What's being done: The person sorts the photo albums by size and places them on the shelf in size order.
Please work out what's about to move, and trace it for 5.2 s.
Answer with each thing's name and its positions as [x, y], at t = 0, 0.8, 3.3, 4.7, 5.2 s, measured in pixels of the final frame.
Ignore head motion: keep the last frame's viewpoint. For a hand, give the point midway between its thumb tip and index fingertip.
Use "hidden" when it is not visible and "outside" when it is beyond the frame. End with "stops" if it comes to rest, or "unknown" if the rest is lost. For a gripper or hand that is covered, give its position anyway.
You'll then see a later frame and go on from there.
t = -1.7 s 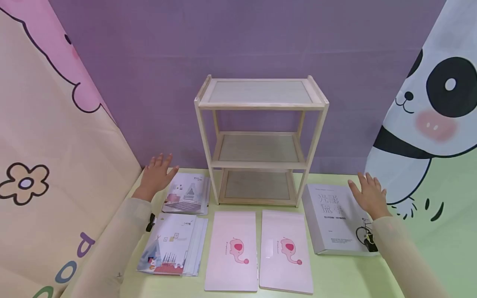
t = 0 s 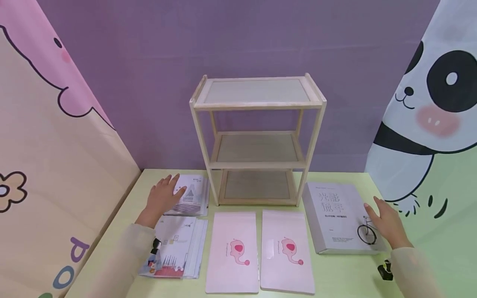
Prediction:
left hand: [177, 180] [199, 193] [274, 214] [300, 226] [307, 230]
right hand: [361, 199] [362, 213] [359, 231] stops

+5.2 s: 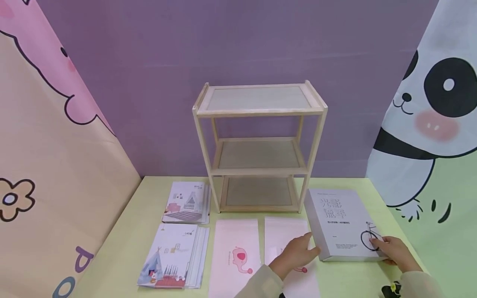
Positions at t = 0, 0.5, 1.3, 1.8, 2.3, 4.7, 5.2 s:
left hand: [310, 236] [313, 240] [320, 247] [323, 251] [322, 252] [314, 246] [310, 239]

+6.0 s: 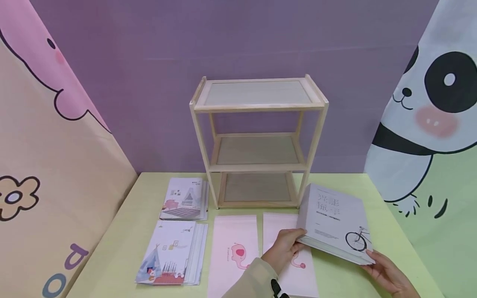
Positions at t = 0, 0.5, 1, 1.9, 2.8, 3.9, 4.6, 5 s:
large white photo album with bicycle cover: [334, 222] [335, 224] [338, 226] [350, 222] [355, 213] [363, 201] [371, 195] [378, 191]
left hand: [299, 229] [298, 230] [300, 231] [303, 225] [308, 217] [306, 208] [304, 204] [304, 202]
right hand: [356, 245] [356, 249] [358, 252] [370, 249] [379, 243] [391, 237] [399, 238] [404, 240]

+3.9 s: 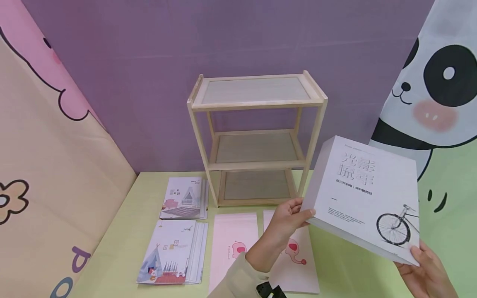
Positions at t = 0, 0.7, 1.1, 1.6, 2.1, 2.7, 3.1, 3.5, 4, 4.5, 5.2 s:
large white photo album with bicycle cover: [364, 196] [371, 190] [378, 186] [377, 180] [359, 165] [322, 140] [301, 128] [287, 119] [274, 109] [268, 96] hidden
left hand: [305, 204] [303, 201] [302, 199] [295, 196] [280, 191] [255, 177] [238, 167] [226, 160] [218, 143] [214, 129] unknown
right hand: [393, 232] [401, 233] [406, 235] [406, 233] [394, 218] [362, 182] [341, 166] [329, 154] [318, 137] [312, 123] unknown

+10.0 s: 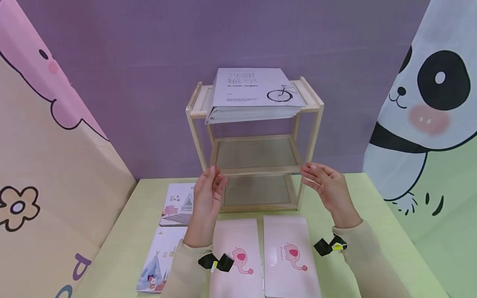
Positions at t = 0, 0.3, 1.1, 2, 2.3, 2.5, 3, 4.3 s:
left hand: [210, 168] [214, 183] [230, 209] [251, 233] [254, 239] [256, 241] [260, 246] [255, 248]
right hand: [302, 165] [300, 187] [302, 219] [304, 237] [306, 241] [306, 243] [307, 252] [308, 260]

